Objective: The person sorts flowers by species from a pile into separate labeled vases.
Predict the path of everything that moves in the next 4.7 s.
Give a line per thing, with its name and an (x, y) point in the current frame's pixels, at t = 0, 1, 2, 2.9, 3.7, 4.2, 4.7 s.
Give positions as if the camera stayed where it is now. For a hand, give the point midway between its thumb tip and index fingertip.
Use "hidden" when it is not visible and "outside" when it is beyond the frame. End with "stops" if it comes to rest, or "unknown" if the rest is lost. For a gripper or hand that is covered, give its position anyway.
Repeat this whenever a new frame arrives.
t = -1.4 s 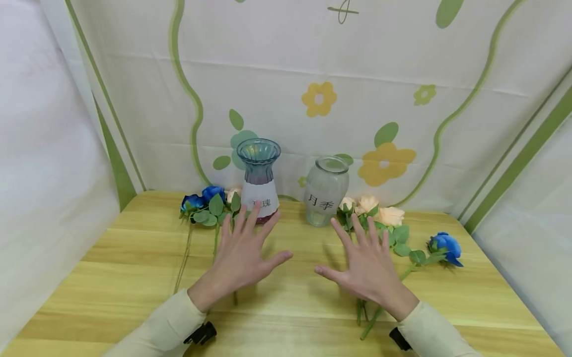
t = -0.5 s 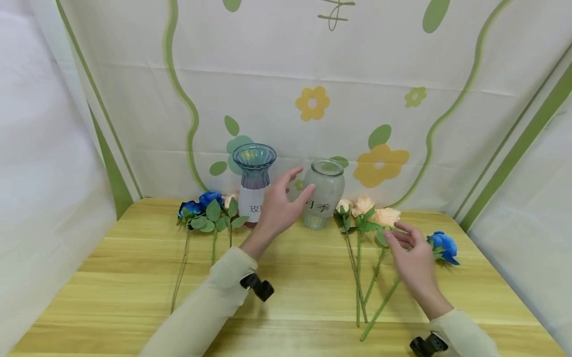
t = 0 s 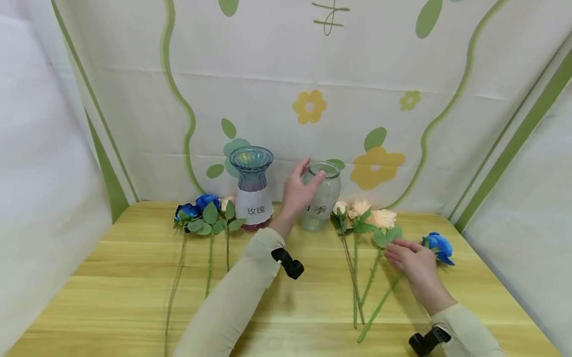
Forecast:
peach rose with green stem: (381, 238) (377, 240) (398, 203) (420, 186) (390, 161) (366, 155) (360, 155)
right hand: (393, 244) (379, 258) (387, 212) (400, 178) (360, 165) (341, 163) (342, 171)

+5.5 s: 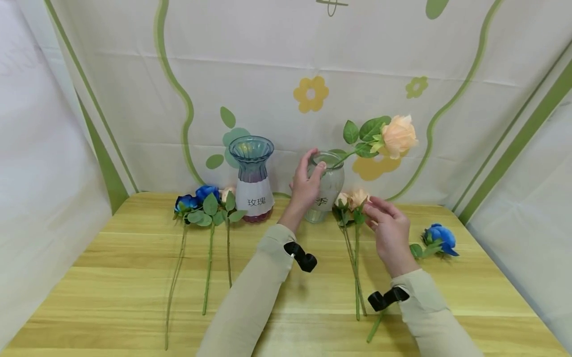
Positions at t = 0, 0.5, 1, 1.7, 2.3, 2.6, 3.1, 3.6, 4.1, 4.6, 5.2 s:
peach rosebud with dark stem: (344, 223) (344, 223) (344, 223) (344, 214) (397, 192) (419, 193) (439, 193) (444, 182) (435, 162) (415, 144) (376, 133)
right hand: (368, 200) (359, 239) (349, 250) (353, 238) (377, 211) (385, 206) (401, 193) (406, 173) (394, 158) (371, 152) (348, 154)

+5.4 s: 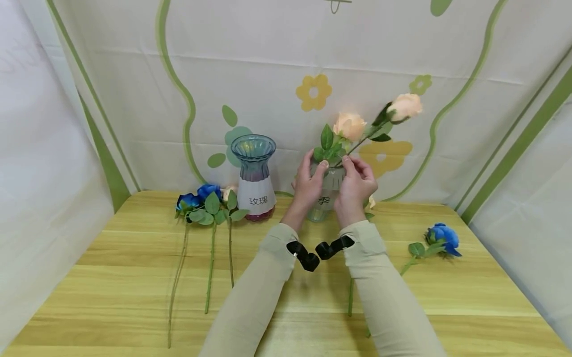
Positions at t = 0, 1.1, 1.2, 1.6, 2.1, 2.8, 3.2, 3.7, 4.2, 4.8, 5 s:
peach rosebud with dark stem: (373, 132) (358, 141) stops
peach rose with green stem: (369, 207) (369, 207) (369, 207) (369, 207) (369, 207) (358, 224) (355, 224) (382, 207) (428, 177) (453, 168) (452, 166)
right hand: (348, 155) (372, 178) (375, 182) (381, 207) (369, 234) (355, 247) (355, 247) (370, 223) (399, 187) (419, 162) (419, 159)

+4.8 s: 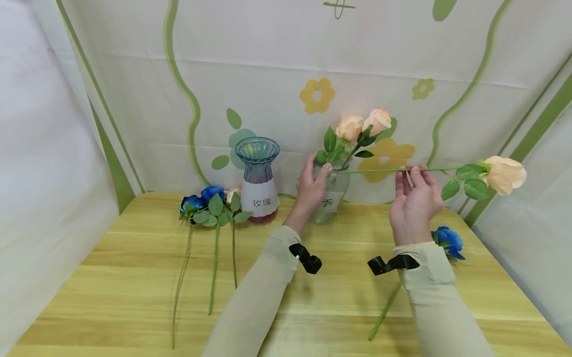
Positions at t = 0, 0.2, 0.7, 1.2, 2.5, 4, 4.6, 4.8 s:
peach rose with green stem: (456, 170) (454, 168) (448, 155) (434, 144) (402, 141) (367, 147) stops
right hand: (421, 164) (422, 161) (408, 151) (387, 149) (357, 154) (347, 179) (349, 183) (350, 185)

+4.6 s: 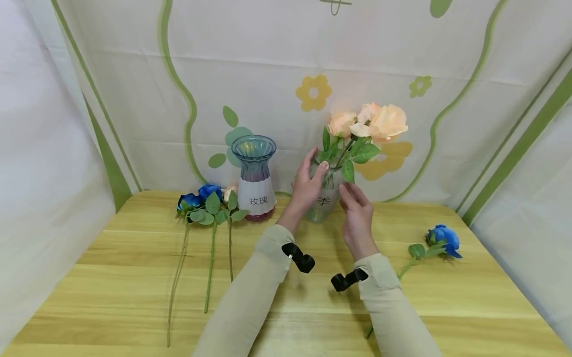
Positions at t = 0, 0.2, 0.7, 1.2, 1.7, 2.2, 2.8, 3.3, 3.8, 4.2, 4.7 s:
peach rosebud with dark stem: (231, 214) (231, 214) (231, 214) (231, 214) (232, 218) (220, 205) (183, 178) (200, 159) (217, 157) (226, 161) (253, 145)
left hand: (321, 153) (314, 157) (252, 194) (227, 232) (231, 241) (227, 229) (213, 187) (234, 163) (251, 158) (261, 154) (283, 147)

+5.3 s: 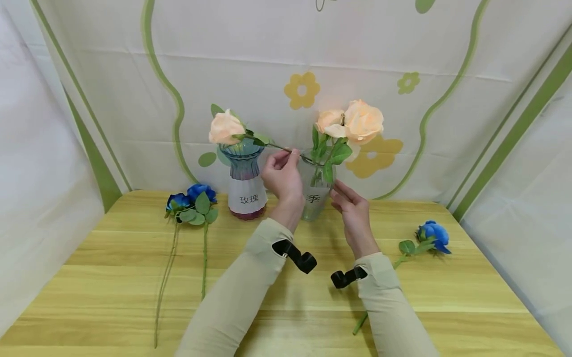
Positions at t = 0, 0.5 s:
peach rosebud with dark stem: (259, 140) (272, 126)

